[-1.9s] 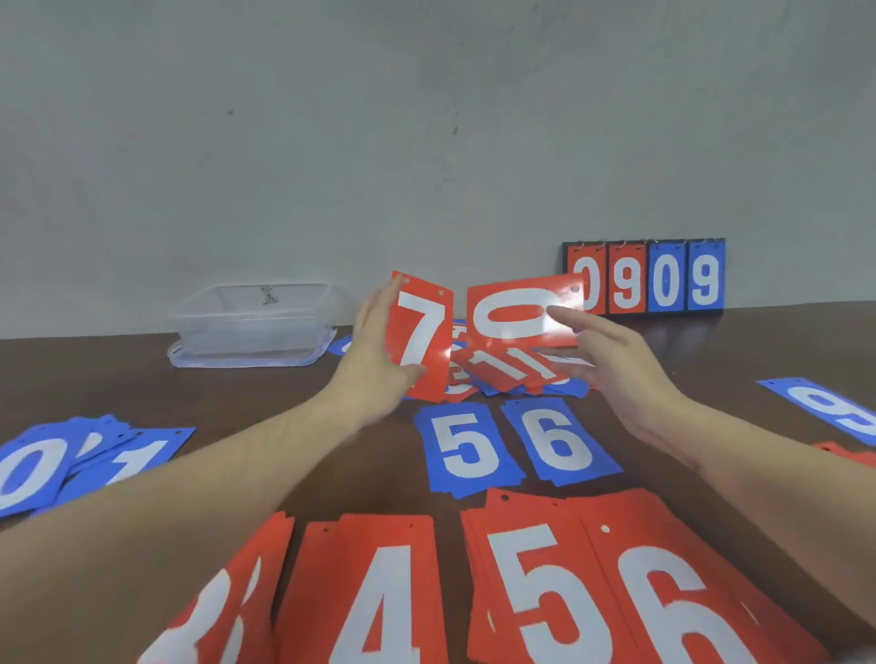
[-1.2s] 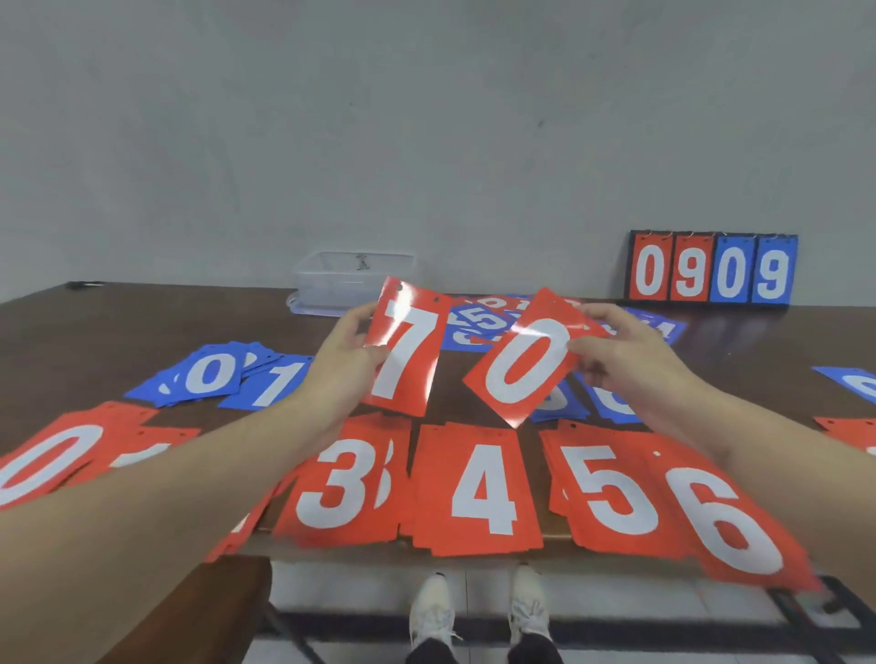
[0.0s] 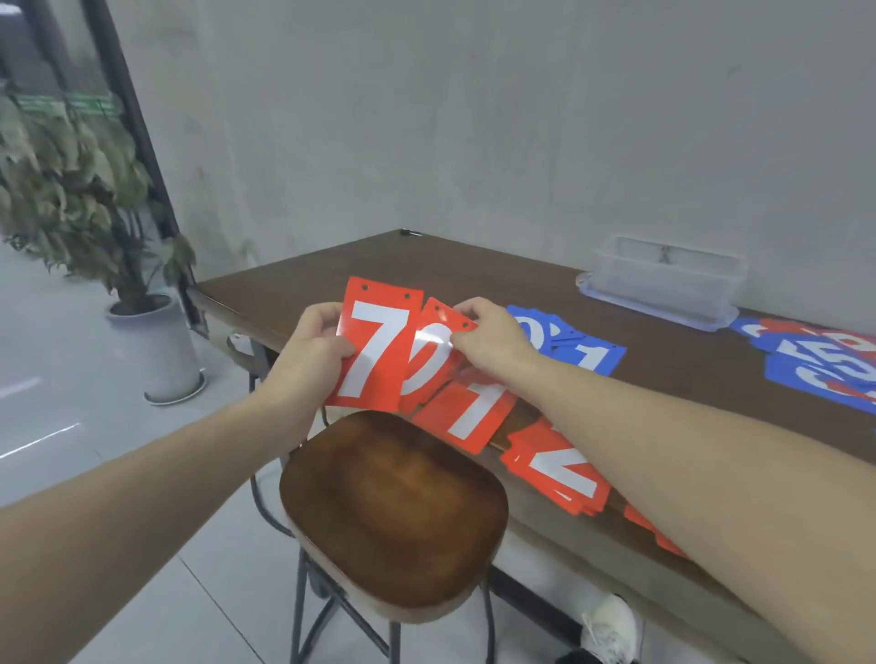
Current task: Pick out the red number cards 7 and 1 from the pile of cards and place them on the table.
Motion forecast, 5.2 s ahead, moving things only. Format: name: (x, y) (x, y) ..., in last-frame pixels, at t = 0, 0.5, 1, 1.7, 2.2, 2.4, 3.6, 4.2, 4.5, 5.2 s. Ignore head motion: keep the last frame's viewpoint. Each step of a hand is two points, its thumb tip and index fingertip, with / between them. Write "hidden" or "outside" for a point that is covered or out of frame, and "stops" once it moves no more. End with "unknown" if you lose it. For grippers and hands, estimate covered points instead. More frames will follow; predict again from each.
red number 7 card: (374, 345) (413, 354) (678, 371) outside outside outside outside stops
left hand: (350, 333)/(350, 311) (399, 339)/(392, 315) (673, 367)/(688, 283) outside outside outside outside outside outside outside
right hand: (459, 336)/(448, 318) (474, 341)/(474, 317) (836, 391)/(817, 361) outside unknown

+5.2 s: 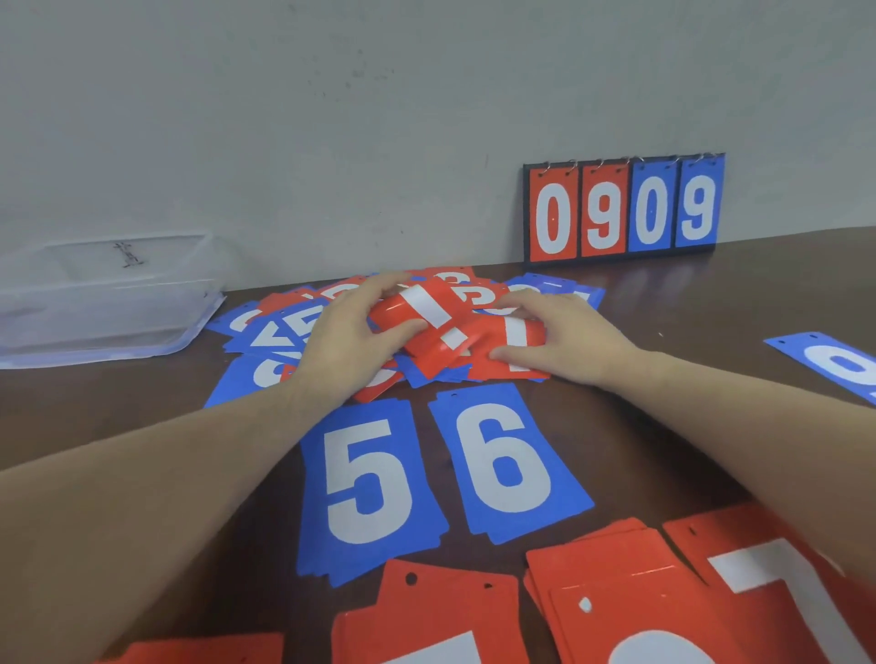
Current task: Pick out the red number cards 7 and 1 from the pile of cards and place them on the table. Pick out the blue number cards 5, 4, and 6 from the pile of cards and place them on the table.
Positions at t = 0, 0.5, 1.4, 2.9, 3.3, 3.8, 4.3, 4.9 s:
red number 1 card: (427, 309) (453, 302) (239, 603) hidden outside hidden hidden hidden
red number 1 card: (512, 344) (565, 295) (486, 454) outside outside outside stops
left hand: (421, 317)/(405, 272) (451, 315)/(441, 265) (213, 516)/(213, 406) outside outside outside (97, 458)/(125, 431) (340, 332)/(323, 306)
right hand: (489, 350)/(492, 305) (544, 297)/(571, 246) (495, 400)/(468, 370) outside outside outside (248, 430)/(249, 420) (474, 317)/(478, 311)

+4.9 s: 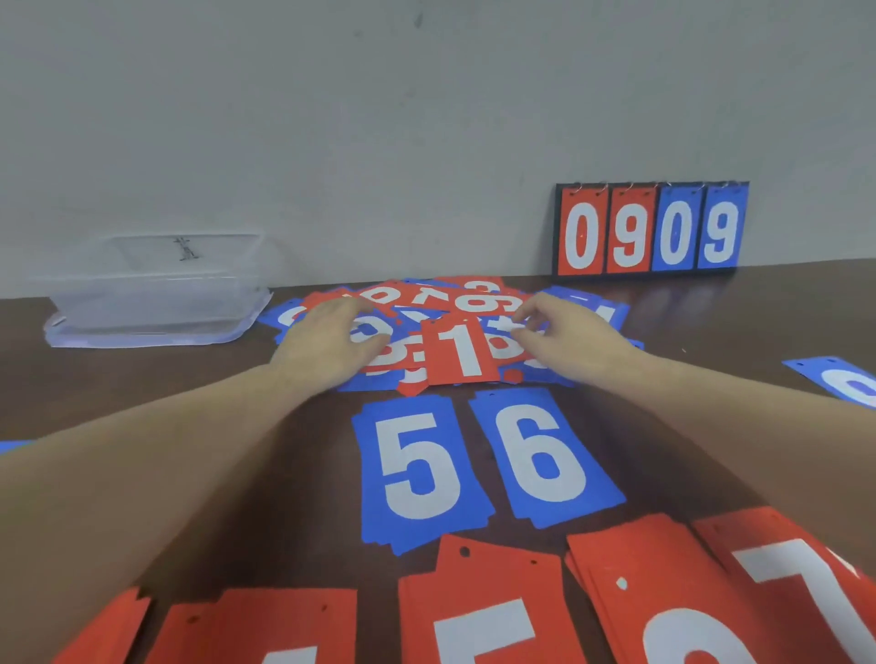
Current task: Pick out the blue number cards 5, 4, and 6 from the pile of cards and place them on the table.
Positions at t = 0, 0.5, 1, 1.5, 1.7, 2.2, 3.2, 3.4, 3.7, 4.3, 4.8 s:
red number 1 card: (460, 350) (458, 353) (467, 319) (445, 362) (334, 431) outside outside outside stops
blue number 5 card: (367, 329) (382, 328) (375, 309) (277, 358) (126, 404) outside hidden outside outside (444, 522) (529, 438)
left hand: (386, 331)/(369, 307) (384, 342)/(365, 302) (353, 336)/(357, 285) (250, 441)/(232, 315) (54, 503)/(90, 378) outside unknown
right hand: (512, 325)/(515, 319) (442, 359)/(447, 314) (459, 339)/(470, 253) (432, 388)/(481, 231) (321, 470)/(316, 292) outside outside outside outside (505, 480)/(497, 462) (563, 397)/(561, 385)

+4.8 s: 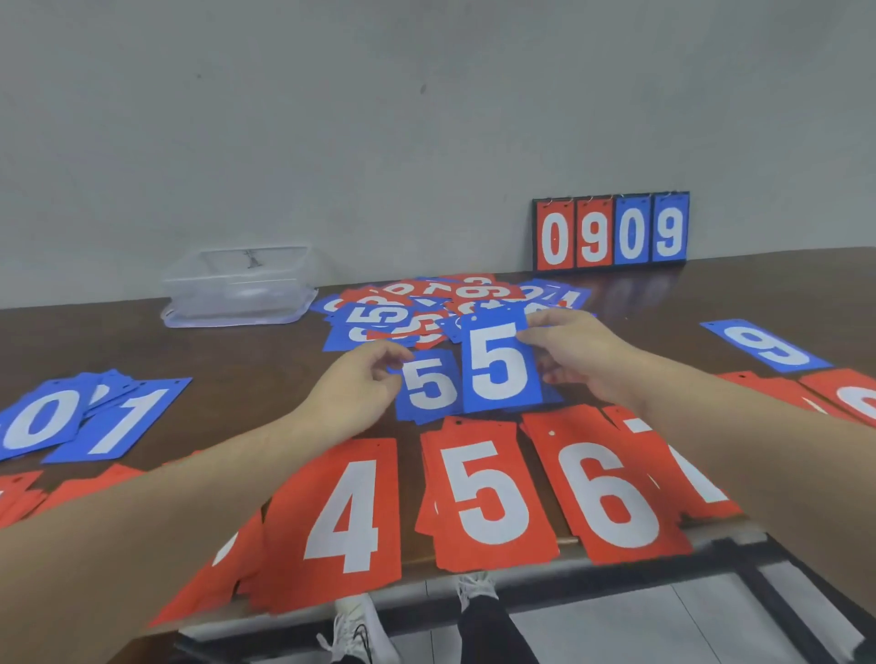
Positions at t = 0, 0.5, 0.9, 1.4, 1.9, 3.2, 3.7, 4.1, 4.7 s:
blue number 5 card: (498, 360) (430, 377) (434, 390) (434, 390) (434, 390) (434, 390) (434, 390) (434, 390) hidden
blue number 5 card: (376, 316) (376, 316) (376, 316) (398, 310) (425, 298) (402, 332) (309, 359) (278, 377) (418, 365)
blue number 4 card: (550, 316) (550, 316) (550, 316) (524, 309) (528, 315) (485, 325) (412, 350) (431, 344) (503, 352)
left hand: (392, 377)/(412, 359) (384, 341)/(400, 325) (402, 302)/(387, 287) (413, 311)/(387, 291) (435, 306)/(427, 281) (392, 343)/(416, 273) (287, 374)/(278, 269) (260, 373)/(261, 316) (405, 357)/(390, 308)
right hand: (518, 333)/(519, 328) (444, 357)/(453, 345) (486, 314)/(490, 307) (509, 313)/(527, 283) (521, 324)/(541, 295) (542, 325)/(505, 311) (453, 331)/(442, 304) (461, 305)/(457, 298) (512, 311)/(512, 309)

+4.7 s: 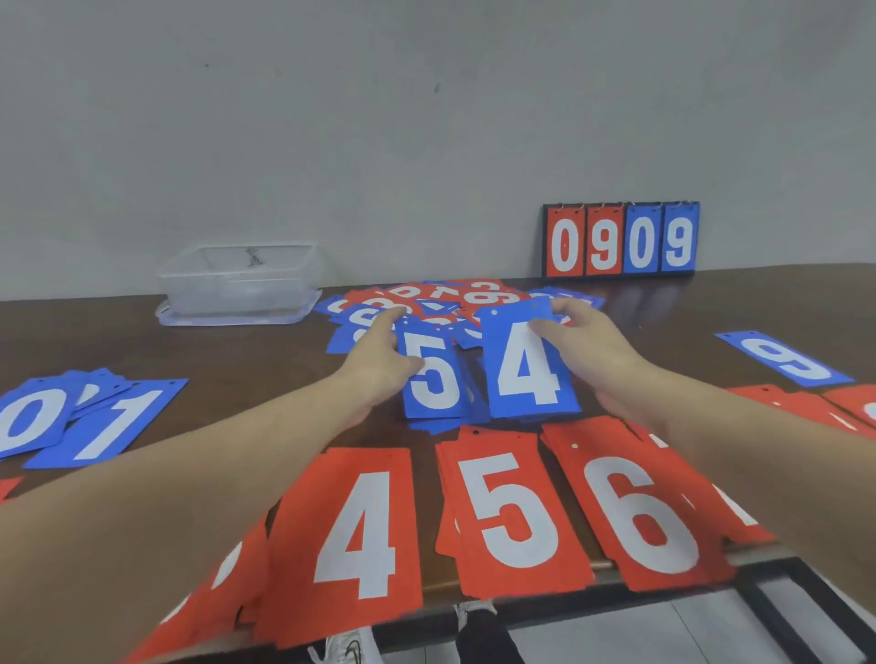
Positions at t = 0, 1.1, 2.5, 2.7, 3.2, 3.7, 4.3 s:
blue number 5 card: (431, 370) (436, 390) stops
blue number 4 card: (527, 359) (356, 391) (354, 406) stops
blue number 6 card: (361, 319) (361, 319) (428, 302) (440, 301) (449, 325) (412, 336) (422, 330)
blue number 4 card: hidden (497, 317) (505, 312) (519, 307) (502, 325) (425, 420) (327, 353)
left hand: (419, 361)/(403, 310) (317, 354)/(327, 339) (438, 318)/(427, 286) (454, 317)/(448, 283) (480, 352)/(470, 268) (402, 330)/(369, 265) (295, 349)/(292, 314)
right hand: (534, 316)/(533, 314) (367, 366)/(372, 340) (530, 317)/(521, 318) (538, 306)/(527, 305) (525, 319)/(506, 326) (433, 343)/(442, 351) (440, 348)/(448, 336)

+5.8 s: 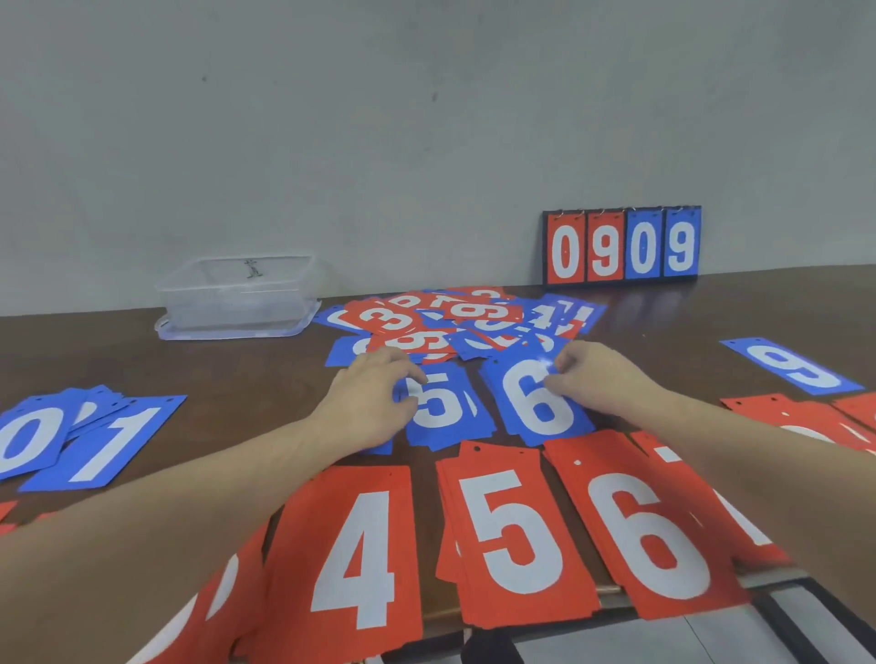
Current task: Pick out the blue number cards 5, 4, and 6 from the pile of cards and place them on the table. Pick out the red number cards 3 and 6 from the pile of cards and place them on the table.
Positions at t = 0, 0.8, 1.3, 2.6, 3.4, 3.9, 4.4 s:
blue number 4 card: (383, 441) (352, 418) stops
red number 3 card: (383, 318) (383, 318) (397, 314) (422, 286) (369, 327) (301, 429) (156, 530)
red number 6 card: (479, 312) (479, 312) (476, 315) (490, 297) (472, 339) (453, 415) (360, 462)
left hand: (415, 396)/(425, 376) (411, 318)/(403, 301) (410, 322)/(383, 298) (415, 323)/(402, 263) (341, 358)/(351, 314) (280, 406)/(276, 398) (148, 507)/(142, 414)
right hand: (546, 380)/(558, 376) (505, 317)/(504, 307) (479, 319)/(494, 307) (494, 319)/(512, 273) (490, 347)/(488, 323) (484, 377)/(492, 358) (382, 413)/(377, 376)

